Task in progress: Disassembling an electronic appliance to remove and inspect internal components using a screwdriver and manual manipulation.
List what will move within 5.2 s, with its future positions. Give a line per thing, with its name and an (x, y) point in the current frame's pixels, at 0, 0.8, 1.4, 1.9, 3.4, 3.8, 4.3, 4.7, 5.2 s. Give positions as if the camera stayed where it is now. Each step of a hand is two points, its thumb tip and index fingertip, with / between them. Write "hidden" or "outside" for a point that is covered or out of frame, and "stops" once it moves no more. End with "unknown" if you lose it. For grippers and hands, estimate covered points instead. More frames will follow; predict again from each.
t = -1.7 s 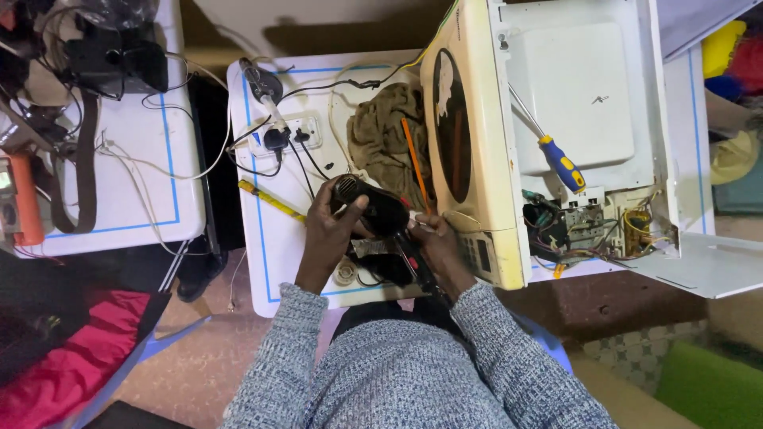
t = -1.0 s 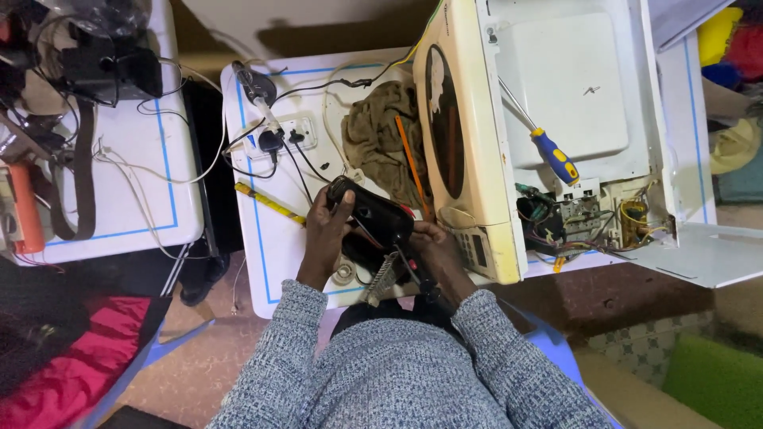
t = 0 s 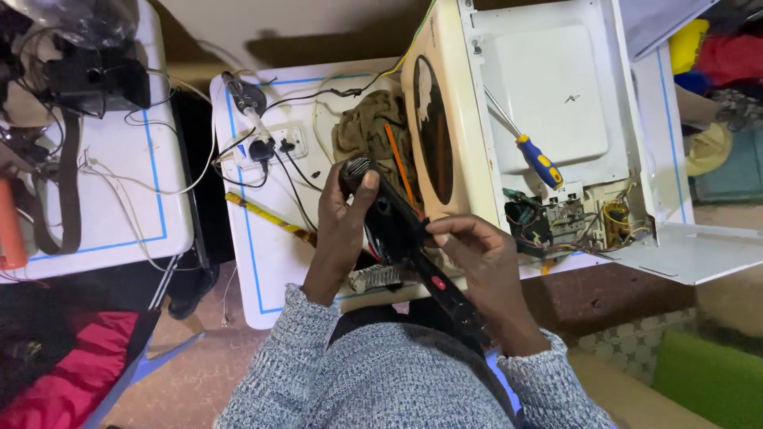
black hair dryer housing: (399, 232) (512, 236) (512, 261) (513, 265) (503, 259) (503, 228) (531, 188) (560, 161) (587, 101)
heating element and motor assembly: (379, 279) (481, 303) (483, 319) (486, 321) (467, 318) (476, 298) (493, 276) (497, 235) (506, 177)
small black plastic piece: (423, 225) (549, 201) hidden hidden hidden hidden hidden hidden hidden
left hand: (378, 172)/(377, 167) (573, 136)/(546, 163) (537, 155)/(527, 180) (530, 161)/(523, 179) (532, 203)/(510, 174) (550, 175)/(524, 153) (522, 273)/(503, 265) (529, 221)/(507, 242) (540, 138)/(518, 171)
right hand: (434, 238)/(433, 228) (559, 210)/(560, 192) (537, 214)/(535, 200) (524, 217)/(528, 208) (548, 235)/(542, 233) (547, 287)/(556, 237) (574, 249)/(582, 217) (593, 224)/(618, 191) (610, 167)/(644, 137)

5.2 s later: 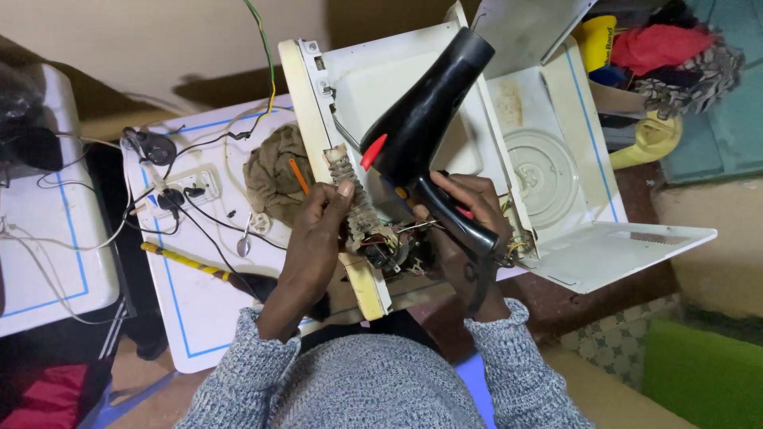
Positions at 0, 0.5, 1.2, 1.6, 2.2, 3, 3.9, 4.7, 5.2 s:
black hair dryer housing: (415, 133) (420, 127) (411, 128) (448, 146) stops
heating element and motor assembly: (361, 212) (359, 186) (373, 184) (405, 180) stops
small black plastic piece: hidden hidden hidden (489, 169) (245, 296) (163, 302) (380, 306) (416, 289) (381, 289)
orange hacksaw blade: (300, 178) (300, 178) (300, 178) (300, 178) (300, 178) (296, 214) (440, 273) (450, 287) (416, 295)
left hand: (344, 183)/(346, 212) (337, 150)/(346, 182) (342, 160)/(339, 175) (314, 240)/(314, 226) (241, 305)/(255, 299) (152, 313)/(171, 299) (375, 320)/(373, 306) (412, 297)/(411, 282) (369, 296)/(368, 291)
right hand: (416, 204)/(437, 174) (426, 190)/(443, 158) (444, 190)/(440, 168) (493, 177)/(508, 164) (255, 299)/(255, 294) (289, 229)/(295, 236) (396, 301)/(395, 310) (461, 305)/(448, 279) (396, 303)/(400, 307)

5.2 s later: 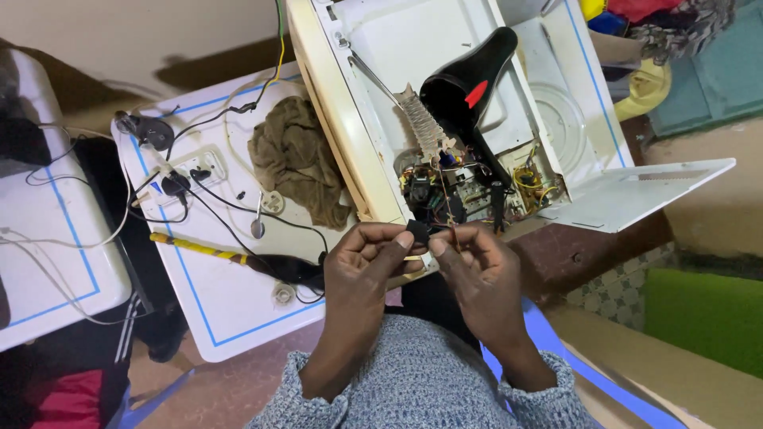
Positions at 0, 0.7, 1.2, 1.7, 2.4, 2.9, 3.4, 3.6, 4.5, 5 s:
small black plastic piece: (418, 231) (410, 240) (393, 230) (392, 238) (413, 252) (424, 252) stops
orange hacksaw blade: (453, 236) (445, 234) (420, 230) (408, 254) (421, 251) (425, 249) (437, 266) (437, 264) (443, 267) (448, 268)
left hand: (409, 237)/(406, 235) (398, 242)/(406, 242) (392, 231)/(387, 229) (391, 236)/(384, 241) (412, 248)/(409, 254) (421, 244)/(416, 252) (424, 245)/(419, 254) (421, 247)/(420, 254) stops
right hand: (436, 243)/(439, 249) (430, 235)/(422, 246) (427, 272)/(434, 231) (420, 289)/(421, 251) (435, 297)/(427, 266) (442, 299)/(436, 264) (454, 314)/(446, 278) (456, 309)/(449, 274) (466, 307)/(456, 279) (474, 312)/(456, 278)

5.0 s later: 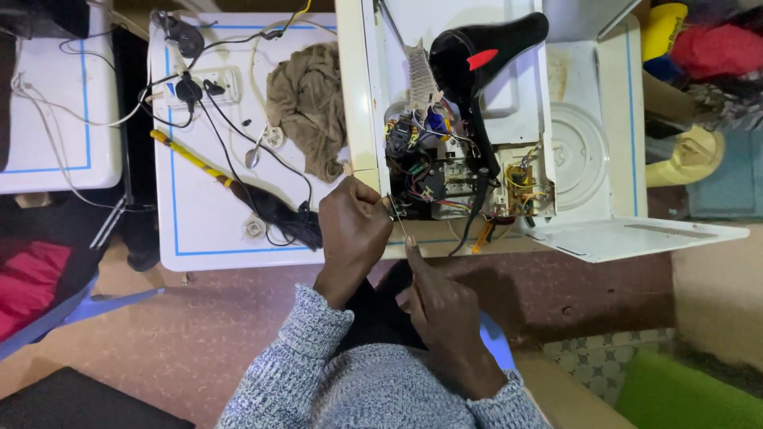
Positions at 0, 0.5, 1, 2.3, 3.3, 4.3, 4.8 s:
small black plastic piece: (390, 206) (388, 206) (387, 204) (387, 206) (393, 226) (342, 220) (353, 199)
orange hacksaw blade: (402, 228) (396, 216) (393, 213) (398, 221) (462, 222) (383, 216) (408, 230)
left hand: (380, 202)/(376, 204) (374, 213)/(379, 211) (372, 212)/(376, 215) (368, 220)/(373, 220) (385, 224)/(386, 220) (335, 222)/(338, 213) (348, 201)/(355, 199)
right hand: (416, 284)/(407, 241) (410, 274)/(408, 231) (407, 265)/(403, 227) (411, 281)/(409, 243) (410, 225)/(412, 237) (352, 212)/(351, 229) (405, 213)/(388, 195)

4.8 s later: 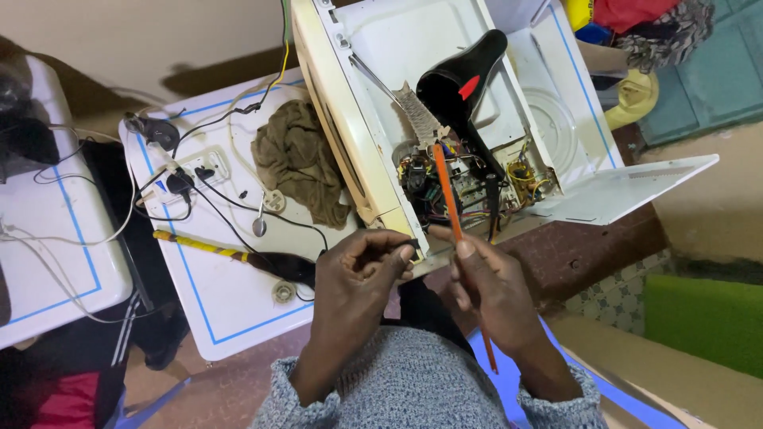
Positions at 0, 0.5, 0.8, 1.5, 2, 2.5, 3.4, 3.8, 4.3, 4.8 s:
small black plastic piece: (412, 245) hidden hidden hidden hidden hidden hidden hidden hidden (384, 220)
orange hacksaw blade: (465, 256) (410, 218) (411, 213) (409, 208) (404, 203) (408, 220) (402, 210) (400, 203) (397, 207) (446, 225)
left hand: (411, 249)/(411, 245) (398, 203)/(400, 204) (396, 202)/(400, 206) (397, 202)/(398, 204) (394, 201)/(397, 202) (389, 200)/(391, 200) (386, 202)/(388, 197) (386, 198)/(392, 197) (387, 202)/(393, 203) (374, 220)/(377, 207)
right hand: (462, 243)/(430, 229) (428, 262)/(414, 228) (421, 264)/(411, 227) (417, 252)/(407, 217) (417, 237)/(408, 208) (416, 265)/(408, 236) (413, 255)/(405, 228) (406, 243)/(400, 218) (399, 241)/(405, 205) (440, 240)/(435, 226)

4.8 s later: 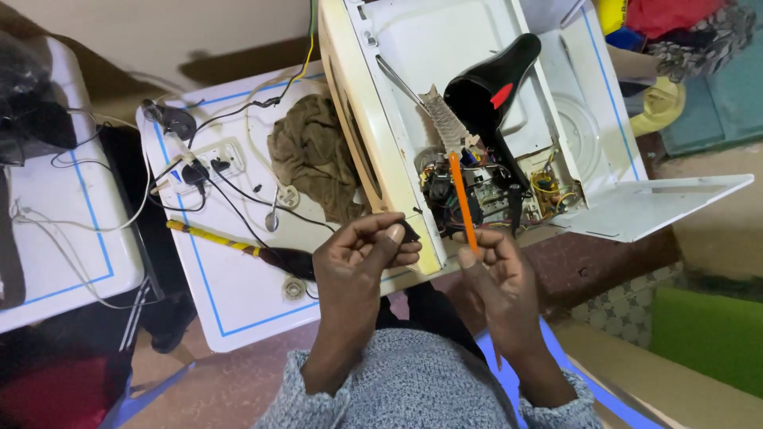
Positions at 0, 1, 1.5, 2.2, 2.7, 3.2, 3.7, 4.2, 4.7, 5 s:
small black plastic piece: (408, 231) (434, 249) (411, 259) (432, 283) (445, 291) (439, 274) (420, 248) (422, 243) (431, 246) (448, 259)
orange hacksaw blade: (471, 238) (468, 250) (466, 209) (476, 261) (486, 260) (512, 266) (463, 253) (452, 256) (466, 270) (485, 273)
left hand: (398, 231)/(401, 216) (431, 261)/(426, 260) (406, 270)/(398, 261) (424, 294)/(418, 282) (441, 307)/(437, 285) (442, 295)/(431, 274) (420, 254)/(415, 240) (421, 243)/(421, 236) (434, 246)/(435, 242) (439, 283)/(454, 268)
right hand: (464, 254)/(458, 239) (476, 274)/(479, 281) (473, 220)/(475, 235) (442, 271)/(443, 278) (457, 284)/(449, 284) (454, 281)/(451, 278) (470, 272)/(453, 244) (459, 278)/(453, 256) (468, 293)/(467, 269) (460, 272)/(460, 283)

